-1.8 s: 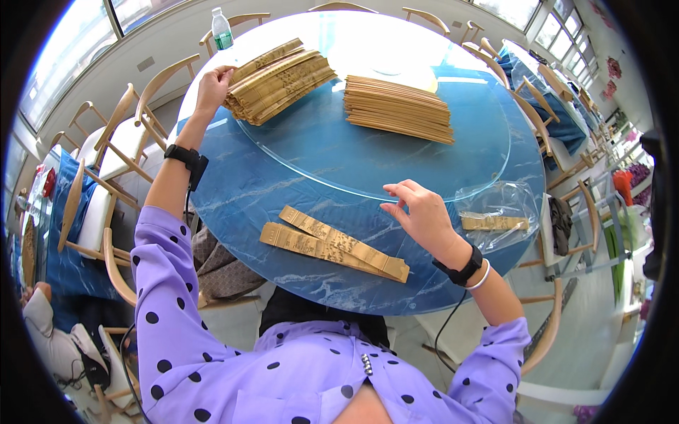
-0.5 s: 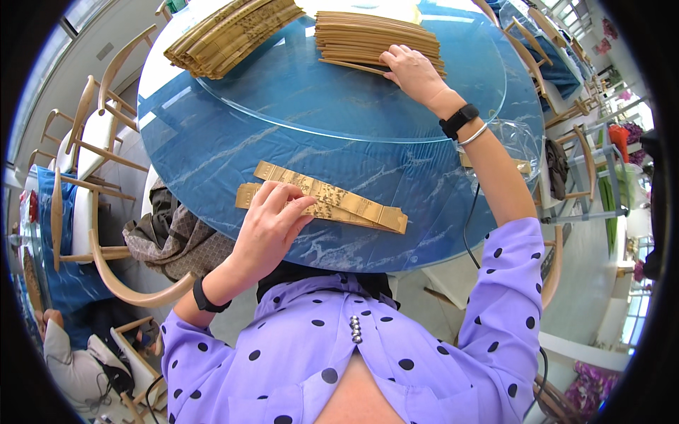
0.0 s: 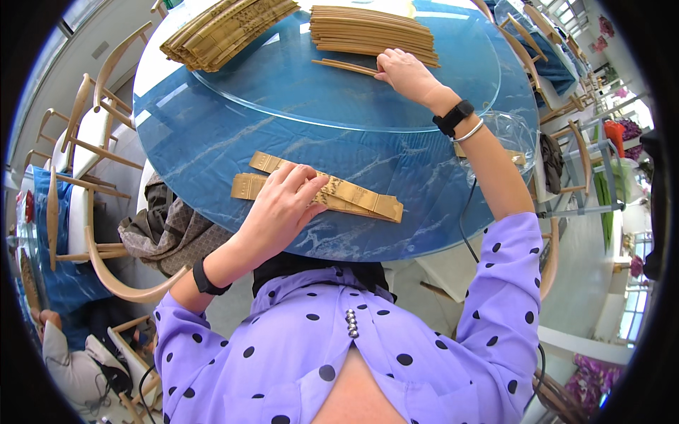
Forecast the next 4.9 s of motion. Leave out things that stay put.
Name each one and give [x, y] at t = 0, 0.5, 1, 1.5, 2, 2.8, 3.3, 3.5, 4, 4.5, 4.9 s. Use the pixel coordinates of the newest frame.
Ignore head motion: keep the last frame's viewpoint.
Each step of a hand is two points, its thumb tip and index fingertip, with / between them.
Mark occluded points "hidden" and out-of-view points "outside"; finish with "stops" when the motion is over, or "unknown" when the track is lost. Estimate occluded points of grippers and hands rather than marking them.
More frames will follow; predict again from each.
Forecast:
gold paper chopstick sleeve: [329, 185] [329, 185] [304, 177] [325, 184] [342, 235] [329, 267] [327, 255] [330, 255] [339, 235] [345, 227] [323, 210]
pair of wooden chopsticks: [373, 72] [392, 74] [462, 140] [447, 155] [426, 205] [407, 225] [404, 227] [413, 226] [418, 216] [422, 214] [438, 218]
left hand: [322, 209]/[326, 181] [331, 213]/[339, 177] [348, 212]/[358, 185] [346, 192]/[362, 179] [354, 237]/[371, 189] [362, 280]/[361, 235] [366, 260]/[353, 234] [358, 264]/[356, 229] [368, 245]/[362, 223] [368, 240]/[357, 215] [354, 218]/[337, 187]
right hand: [375, 78]/[384, 69] [386, 75]/[387, 66] [422, 157]/[430, 160] [440, 165]/[450, 164] [389, 219]/[381, 220] [376, 263]/[362, 264] [369, 256]/[368, 259] [374, 250]/[374, 251] [371, 236]/[368, 231] [381, 235]/[387, 227] [418, 225]/[447, 229]

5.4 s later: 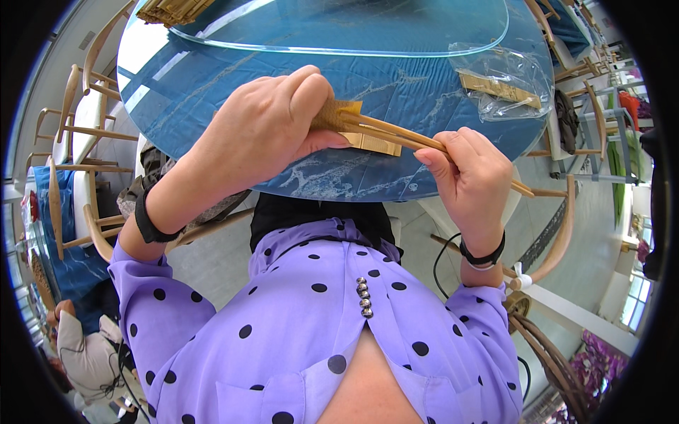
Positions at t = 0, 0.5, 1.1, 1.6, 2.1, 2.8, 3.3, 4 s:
gold paper chopstick sleeve: [271, 112] [275, 110] [260, 57] [230, 67] [231, 66] [164, 66] [141, 66] [142, 45]
pair of wooden chopsticks: [435, 146] [437, 145] [423, 139] [366, 149] [362, 149] [293, 117] [276, 121] [272, 118]
left hand: [337, 148]/[315, 105] [335, 106]/[326, 109] [303, 141]/[276, 102] [286, 108]/[301, 133] [284, 99]/[304, 111] [208, 82]/[236, 103] [175, 74]/[202, 85] [182, 66]/[210, 81]
right hand: [405, 156]/[442, 157] [403, 154]/[429, 120] [388, 148]/[410, 124] [350, 156]/[362, 119] [339, 153]/[347, 111] [356, 173]/[365, 153] [357, 193]/[355, 155] [350, 208]/[349, 164]

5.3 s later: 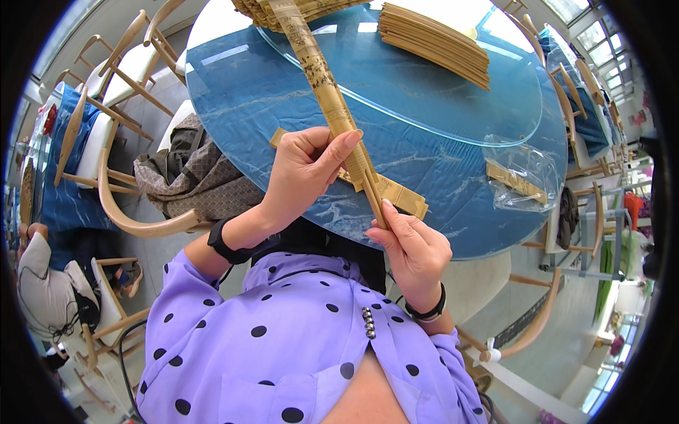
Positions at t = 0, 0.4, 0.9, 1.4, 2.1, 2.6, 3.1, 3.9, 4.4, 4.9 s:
gold paper chopstick sleeve: [318, 76] [328, 76] [352, 92] [373, 110] [365, 109] [377, 88] [329, 17] [335, 15] [335, 15] hidden
pair of wooden chopsticks: hidden hidden hidden hidden hidden hidden hidden [435, 71] [436, 86] [484, 142]
left hand: [350, 129]/[347, 160] [344, 118]/[343, 148] [356, 138]/[354, 161] [361, 144]/[356, 172] [363, 131]/[363, 157] [368, 134]/[368, 153] [323, 23]/[326, 12] [326, 54]/[333, 37] [348, 191]/[361, 168] [369, 197]/[386, 179]
right hand: [368, 231]/[384, 199] [365, 237]/[377, 209] [367, 230]/[375, 210] [351, 224]/[357, 184] [345, 228]/[348, 201] [344, 222]/[347, 198] [427, 115]/[434, 107] [440, 77]/[446, 73] [437, 89]/[447, 85] [485, 141]/[487, 150]

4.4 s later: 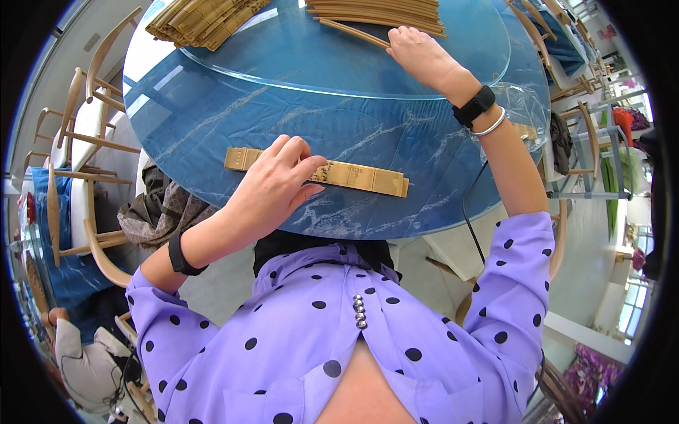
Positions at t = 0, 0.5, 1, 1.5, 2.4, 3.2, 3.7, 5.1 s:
pair of wooden chopsticks: [386, 45] [453, 99] [408, 171] [403, 162] [407, 158] [411, 171] [405, 165] [417, 154]
gold paper chopstick sleeve: [318, 171] [322, 169] [321, 168] [328, 171] [323, 176] [319, 181] [318, 181] [329, 159]
left hand: [317, 189]/[323, 162] [342, 187]/[354, 165] [330, 186]/[335, 163] [336, 184]/[341, 157] [361, 200]/[379, 165] [368, 222]/[382, 185] [376, 233]/[383, 188] [344, 193]/[363, 160]
right hand: [389, 47]/[398, 41] [453, 99]/[459, 106] [406, 183]/[418, 192] [391, 188]/[391, 183] [397, 186]/[390, 186] [395, 211]/[383, 211] [391, 218]/[380, 215] [399, 179]/[402, 174]

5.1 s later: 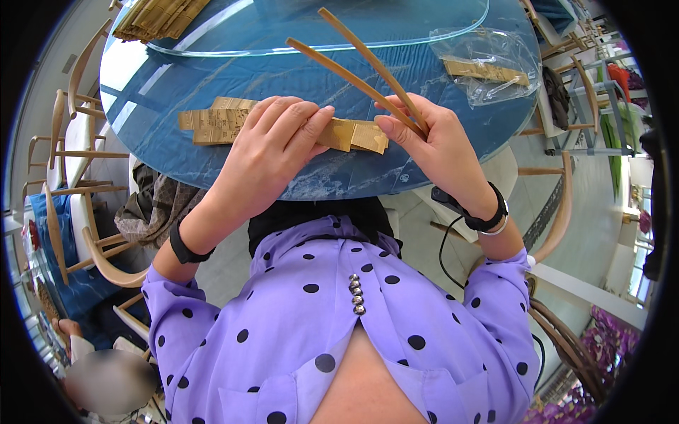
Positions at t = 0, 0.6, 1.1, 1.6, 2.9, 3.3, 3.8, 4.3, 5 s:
pair of wooden chopsticks: [390, 98] [375, 97] [358, 121] [356, 131] [413, 143] [398, 144] [346, 166] [346, 157] [342, 157]
gold paper chopstick sleeve: [286, 129] [273, 141] [272, 157] [282, 167] [243, 145] [240, 132] [180, 117] [195, 97] [192, 85]
left hand: [317, 150]/[328, 109] [337, 176]/[364, 121] [342, 188]/[346, 144] [346, 188]/[331, 157] [318, 155]/[292, 125] [326, 147]/[299, 93] [207, 127]/[251, 111] [235, 109]/[273, 115] [241, 113]/[261, 143]
right hand: [372, 125]/[379, 123] [356, 162]/[341, 159] [351, 170]/[344, 162] [346, 172]/[346, 166] [417, 160]/[433, 136] [394, 159]/[412, 139] [346, 184]/[347, 145] [351, 176]/[358, 151] [340, 170]/[351, 148]

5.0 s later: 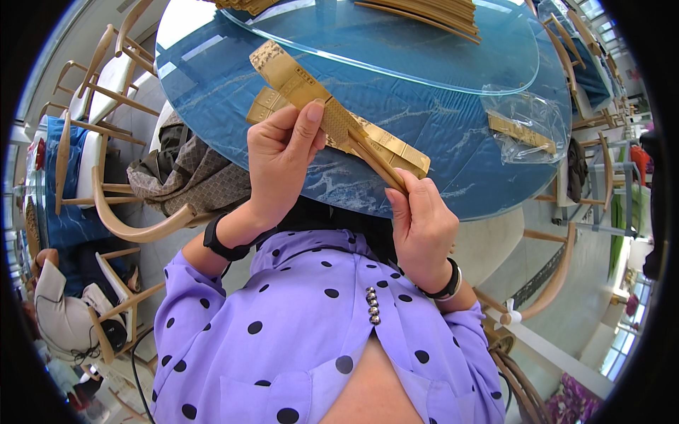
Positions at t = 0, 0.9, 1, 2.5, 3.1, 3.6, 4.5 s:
pair of wooden chopsticks: [390, 176] [335, 128] [333, 123] [287, 97] [305, 112] [297, 103] [287, 69]
gold paper chopstick sleeve: [274, 64] [229, 31] [226, 26] [235, 28] [278, 41] [265, 23] [274, 32]
left hand: [319, 107]/[324, 140] [267, 65]/[304, 80] [267, 60]/[304, 77] [238, 53]/[262, 78] [299, 60]/[313, 87] [282, 54]/[307, 86] [289, 63]/[313, 95]
right hand: [386, 187]/[400, 170] [379, 198]/[389, 191] [375, 195]/[385, 187] [319, 186]/[311, 147] [330, 216]/[309, 189] [319, 225]/[306, 198] [323, 183]/[320, 163]

